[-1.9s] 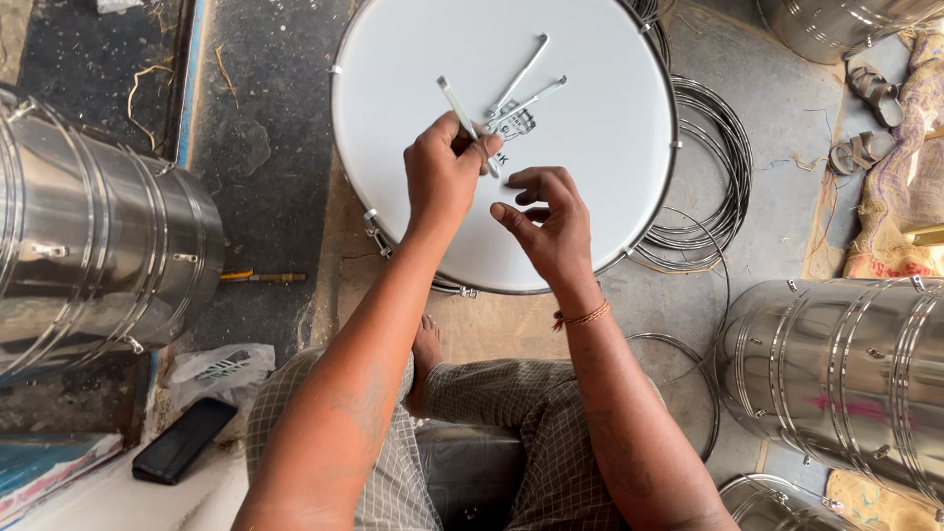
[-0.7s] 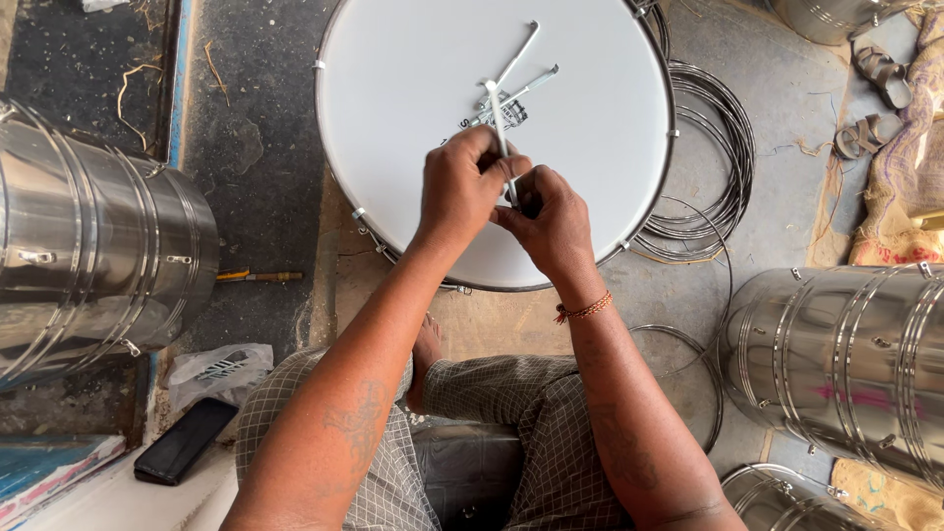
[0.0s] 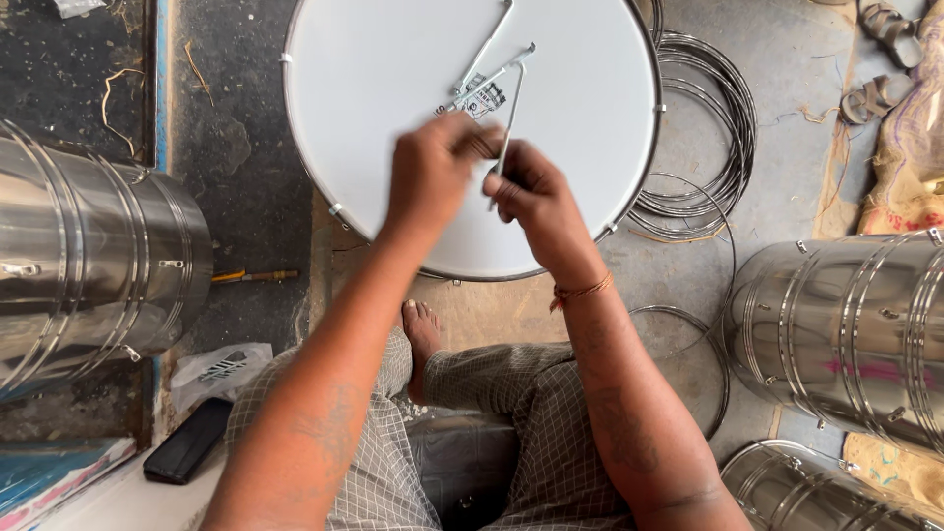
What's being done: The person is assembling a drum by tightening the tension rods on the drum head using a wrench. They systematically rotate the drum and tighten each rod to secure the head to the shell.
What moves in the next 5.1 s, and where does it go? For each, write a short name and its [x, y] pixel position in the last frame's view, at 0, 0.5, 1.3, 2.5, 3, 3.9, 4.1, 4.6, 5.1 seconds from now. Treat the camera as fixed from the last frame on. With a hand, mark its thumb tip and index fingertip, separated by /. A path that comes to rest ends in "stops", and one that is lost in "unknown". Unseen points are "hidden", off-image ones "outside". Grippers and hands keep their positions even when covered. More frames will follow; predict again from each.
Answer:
steel drum with white head: [472, 100] [472, 100] [472, 100] [455, 110] [444, 104] stops
hooked metal tension rod: [509, 133] [606, 122] [545, 143] [613, 206] [646, 164] [570, 234] [560, 233] [552, 234] hidden
pair of metal tension rods: [488, 62] [471, 64] [239, 341] hidden [241, 340] stops
left hand: [502, 131]/[482, 137] [432, 100]/[430, 95] [218, 357]/[212, 353] [284, 98]/[268, 102] [497, 218]/[482, 184] [569, 195]/[558, 180] [567, 209]/[550, 211] [566, 233]/[555, 220] [559, 230]/[552, 219]
right hand: [482, 180]/[481, 158] [569, 143]/[571, 133] [531, 155]/[534, 145] [578, 235]/[593, 229] [653, 156]/[637, 164] [559, 244]/[566, 236] [549, 247]/[556, 240] [550, 255]/[559, 246] [536, 269]/[540, 268]

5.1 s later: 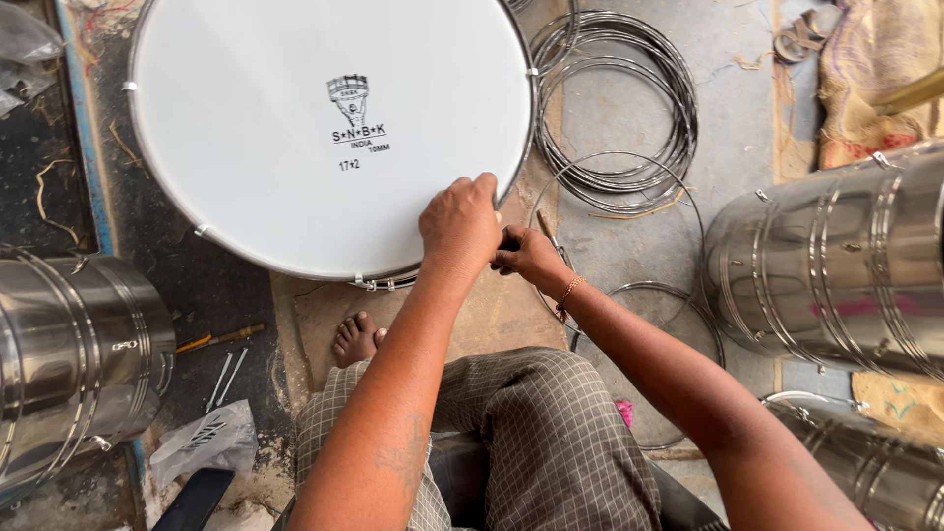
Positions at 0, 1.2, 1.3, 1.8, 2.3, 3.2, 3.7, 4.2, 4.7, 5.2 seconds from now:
left hand: [492, 213]/[483, 203] [498, 214]/[485, 215] [500, 216]/[485, 215] [500, 215]/[485, 213] [493, 212]/[484, 211] [493, 221]/[486, 203] [505, 216]/[488, 206] [497, 216]/[480, 205] [541, 180]/[499, 114] [526, 183]/[504, 120]
right hand: [491, 255]/[496, 254] [477, 238]/[492, 227] [477, 237]/[493, 226] [473, 237]/[493, 226] [508, 225]/[516, 212] [486, 255]/[499, 236] [482, 240]/[497, 229] [482, 238]/[492, 230] [475, 239]/[485, 221] [472, 243]/[480, 222]

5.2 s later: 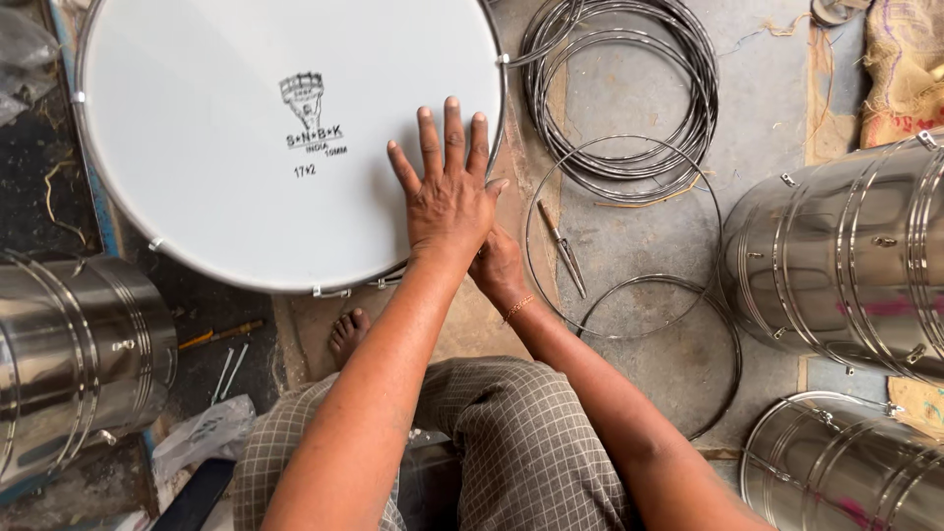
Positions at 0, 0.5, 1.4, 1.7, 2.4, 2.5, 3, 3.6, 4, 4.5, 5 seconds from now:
steel drum with white head: [292, 112] [292, 112] [292, 112] [292, 112] [296, 126] [279, 119] [285, 164] [289, 118] stops
small steel wrench: hidden hidden hidden hidden hidden hidden [514, 371] [470, 301] [465, 281] [509, 241] [460, 314]
left hand: [507, 183]/[479, 115] [503, 178]/[475, 113] [497, 164]/[468, 122] [480, 175]/[445, 124] [302, 317]/[290, 297] [305, 315]/[297, 297] [369, 303]/[367, 294] [455, 239]/[453, 210] [467, 246]/[449, 220] [466, 244]/[454, 216] [462, 238]/[453, 211]
right hand: [458, 244]/[465, 222] [455, 232]/[464, 204] [461, 219]/[471, 197] [455, 307]/[465, 277] [418, 506]/[417, 493] [425, 497]/[424, 487] [516, 387]/[505, 369] [464, 282]/[464, 283] [453, 273]/[446, 269] [509, 256]/[515, 256] [458, 282]/[450, 279]

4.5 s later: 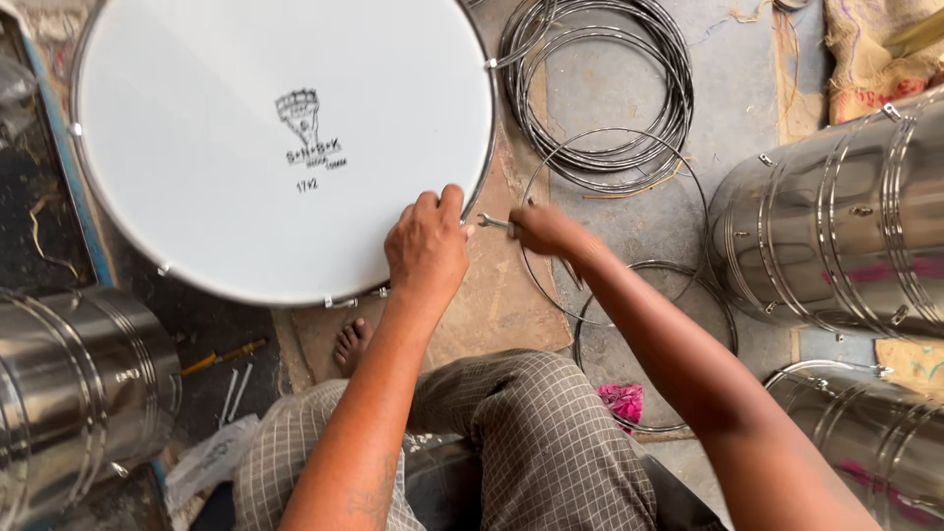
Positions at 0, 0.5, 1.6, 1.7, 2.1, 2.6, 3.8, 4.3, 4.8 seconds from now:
small steel wrench: [504, 226] [464, 300] [489, 252] [490, 222] [505, 260] [481, 257] [486, 222] [456, 301] [505, 241]
right hand: [506, 240]/[512, 240] [460, 269]/[451, 267] [483, 250]/[476, 254] [492, 225]/[494, 229] [503, 267]/[507, 270] [475, 264]/[479, 272] [496, 221]/[510, 226] [446, 278]/[441, 272] [507, 243]/[519, 246]

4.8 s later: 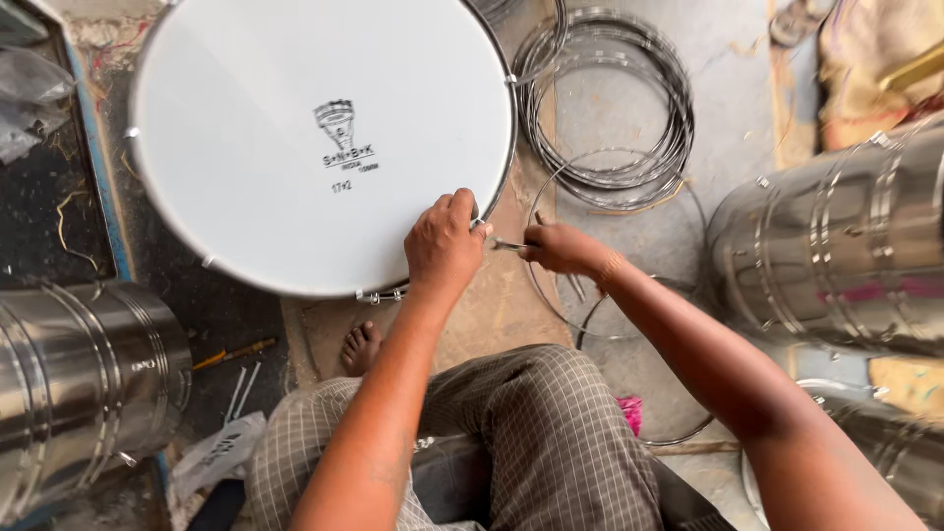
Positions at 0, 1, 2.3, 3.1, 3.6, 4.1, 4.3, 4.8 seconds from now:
steel drum with white head: [323, 130] [335, 137] [318, 154] stops
small steel wrench: [516, 246] [502, 217] [458, 316] [485, 260] [482, 263] [484, 256] [504, 291] [496, 276]
left hand: [485, 220]/[468, 208] [219, 200]/[216, 203] [479, 236]/[462, 225] stops
right hand: [519, 248]/[530, 252] [469, 235]/[489, 234] [458, 303]/[453, 295] [464, 263]/[483, 260] [462, 261]/[477, 256] [473, 267]/[486, 258] [495, 294]/[494, 289] [444, 283]/[435, 286]

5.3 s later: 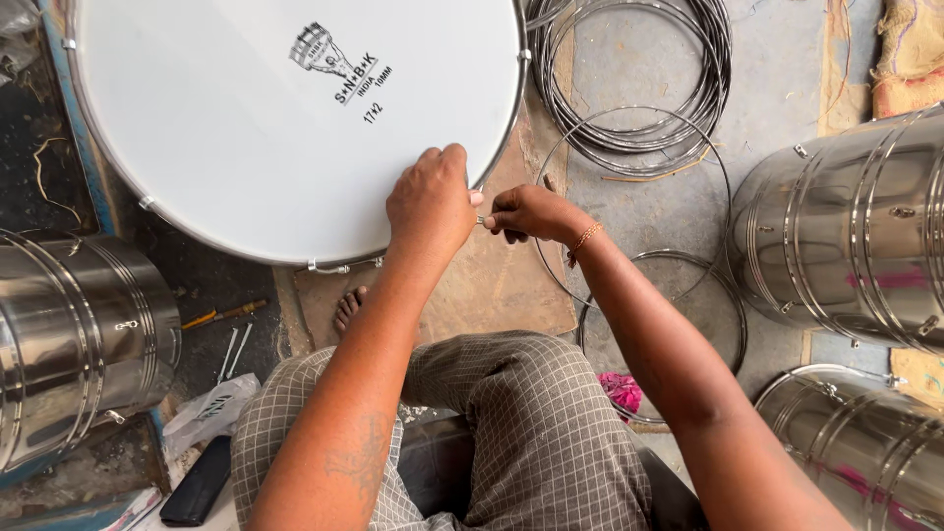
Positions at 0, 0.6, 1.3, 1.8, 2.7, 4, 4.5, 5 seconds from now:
small steel wrench: [491, 223] [497, 229] [504, 237] [455, 279] hidden [488, 217] [459, 275] [478, 239]
right hand: [491, 222]/[500, 230] [442, 251]/[433, 252] [505, 245]/[503, 251] [455, 246]/[444, 240] [447, 250]/[436, 256] [493, 217]/[500, 224] [454, 266]/[448, 261] [472, 237]/[465, 242]

